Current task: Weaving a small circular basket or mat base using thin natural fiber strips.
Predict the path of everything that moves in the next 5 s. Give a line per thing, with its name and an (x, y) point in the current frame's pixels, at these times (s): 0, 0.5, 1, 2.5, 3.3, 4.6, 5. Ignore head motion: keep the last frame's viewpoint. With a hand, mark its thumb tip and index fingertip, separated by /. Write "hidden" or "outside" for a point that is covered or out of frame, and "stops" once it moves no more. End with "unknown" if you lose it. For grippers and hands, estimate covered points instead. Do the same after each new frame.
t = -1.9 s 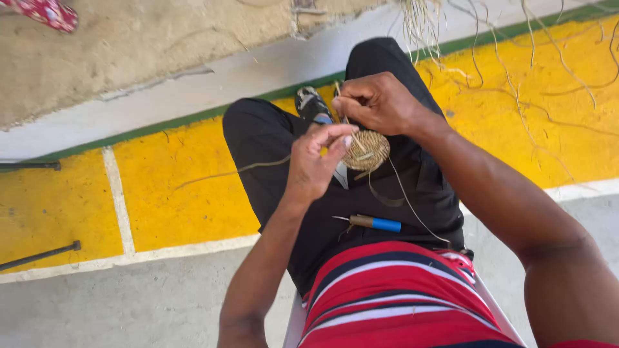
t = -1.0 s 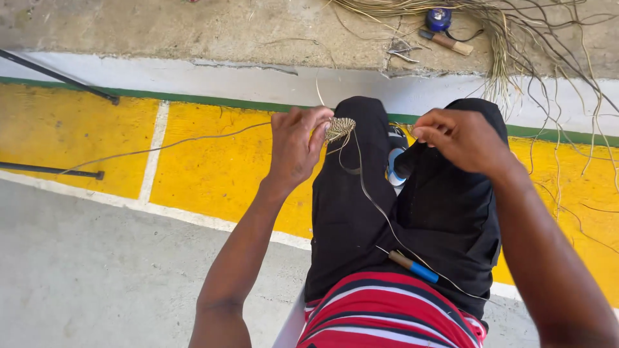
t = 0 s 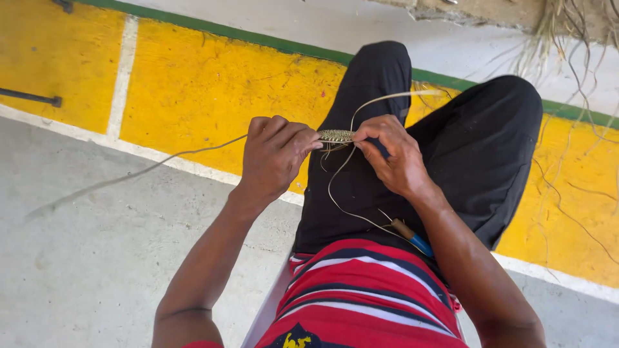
small round woven fiber base with trailing strands: (336, 137) (432, 144) (434, 149) (447, 160) (444, 154) (428, 133) (437, 151)
awl with blue and brown handle: (410, 236) (410, 236) (410, 236) (410, 236) (410, 236) (531, 217) (456, 183)
left hand: (317, 148)/(315, 136) (426, 144)/(419, 136) (441, 154)/(422, 146) (432, 163)/(453, 160) (440, 152)/(449, 146) (429, 124)/(419, 115) (436, 154)/(432, 144)
right hand: (356, 146)/(359, 137) (448, 153)/(455, 147) (448, 161)/(457, 156) (453, 170)/(462, 165) (459, 158)/(464, 153) (515, 219)/(525, 182) (450, 180)/(456, 159)

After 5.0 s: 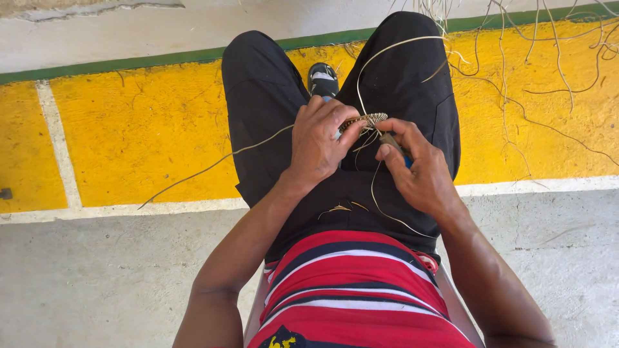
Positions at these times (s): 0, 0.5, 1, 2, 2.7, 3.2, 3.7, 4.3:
small round woven fiber base with trailing strands: (364, 122) (373, 127) (371, 127) (367, 132) (373, 125) (376, 123) (378, 120) (348, 106)
awl with blue and brown handle: (393, 147) (389, 149) (390, 153) (384, 156) (394, 153) (397, 148) (393, 147) (373, 124)
left hand: (364, 125)/(357, 117) (373, 136)/(367, 128) (369, 137)/(363, 129) (366, 143)/(361, 137) (374, 131)/(365, 122) (381, 132)/(376, 112) (375, 130)/(378, 116) (356, 111)/(351, 92)
right hand: (386, 147)/(385, 124) (389, 151)/(383, 134) (382, 154)/(379, 133) (378, 158)/(380, 138) (384, 157)/(382, 130) (391, 149)/(386, 125) (384, 149)/(384, 126) (376, 128)/(375, 105)

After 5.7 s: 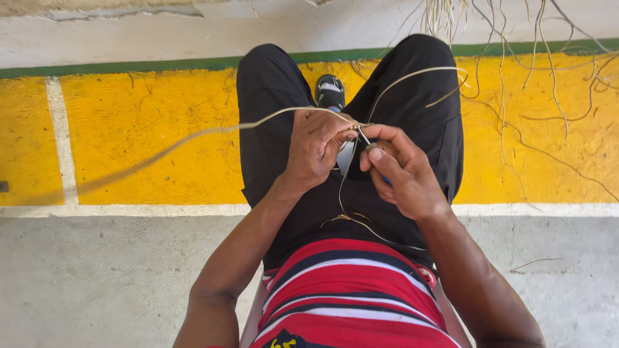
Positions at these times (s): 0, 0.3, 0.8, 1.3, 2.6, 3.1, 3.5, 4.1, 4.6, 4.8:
awl with blue and brown handle: (375, 154) (378, 153) (378, 155) (379, 146) (382, 151) (381, 142) (383, 153) (384, 151) (381, 143) (383, 150)
left hand: (355, 133)/(353, 127) (356, 125)/(352, 120) (354, 130)/(352, 124) (360, 127)/(358, 118) (355, 128)/(358, 115) (363, 130)/(359, 115) (358, 133)/(359, 121) (357, 131)/(360, 118) (358, 122)/(360, 111) (362, 132)/(361, 120)
right hand: (375, 155)/(366, 133) (370, 158)/(367, 130) (370, 160)/(369, 134) (375, 152)/(372, 127) (372, 157)/(367, 126) (382, 145)/(373, 123) (371, 154)/(368, 128) stops

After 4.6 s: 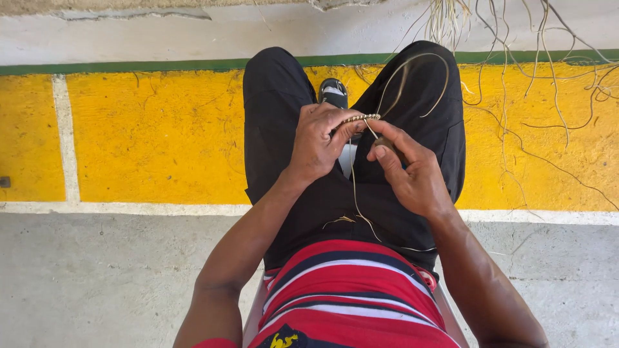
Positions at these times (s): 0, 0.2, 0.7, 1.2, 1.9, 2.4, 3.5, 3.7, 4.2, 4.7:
small round woven fiber base with trailing strands: (359, 118) (361, 126) (347, 113) (362, 100) (375, 135) (372, 142) (380, 143) (387, 143) (384, 135) (379, 133)
awl with blue and brown handle: (383, 146) (385, 153) (397, 170) (391, 229) (384, 240) stops
left hand: (360, 125)/(362, 115) (364, 135)/(363, 123) (348, 110)/(345, 105) (351, 93)/(356, 83) (366, 136)/(369, 123) (365, 150)/(356, 135) (372, 150)/(378, 139) (375, 144)/(386, 136) (379, 133)/(381, 126) (376, 130)/(381, 122)
right hand: (379, 153)/(373, 127) (376, 154)/(370, 129) (387, 175)/(381, 150) (388, 234)/(394, 214) (389, 145)/(394, 139) (388, 154)/(391, 147) (391, 151)/(400, 133) (401, 121)/(402, 105) (477, 102)/(475, 110) (399, 148)/(406, 142)

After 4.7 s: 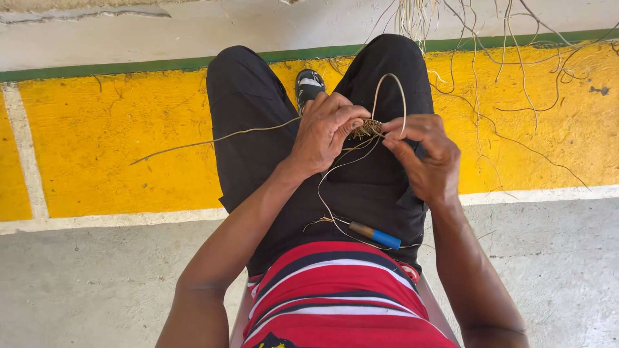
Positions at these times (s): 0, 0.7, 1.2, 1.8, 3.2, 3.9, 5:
left hand: (362, 124)/(367, 116) (361, 124)/(373, 108) (353, 135)/(361, 128) (354, 135)/(357, 128) (352, 130)/(356, 123) (347, 126)/(362, 113) (359, 129)/(357, 123)
right hand: (386, 142)/(393, 136) (377, 133)/(382, 128) (391, 112)/(389, 104) (385, 69)/(377, 70) outside (375, 144)/(378, 136) (367, 114)/(363, 114)

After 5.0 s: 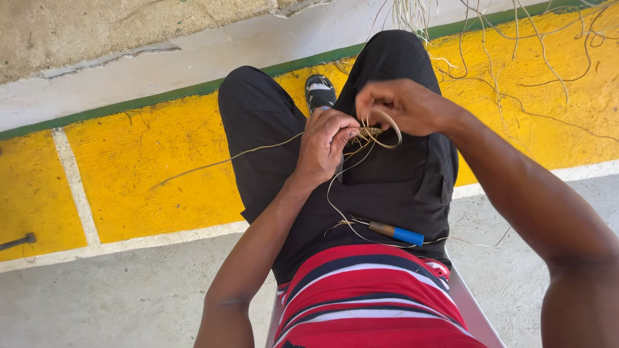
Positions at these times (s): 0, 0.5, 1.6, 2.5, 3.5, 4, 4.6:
small round woven fiber base with trailing strands: (364, 132) (363, 129) (362, 128) (360, 127) (358, 129) (361, 144) (356, 143)
left hand: (358, 129)/(355, 124) (358, 126)/(360, 120) (351, 120)/(360, 112) (352, 116)/(361, 109) (354, 122)/(363, 106) (356, 151)/(360, 133) (353, 154)/(349, 148)
right hand: (364, 114)/(361, 115) outside/(301, 16) (369, 124)/(361, 109) (384, 122)/(385, 118) (372, 131)/(372, 120) (371, 148)/(374, 137) (375, 151)/(378, 141)

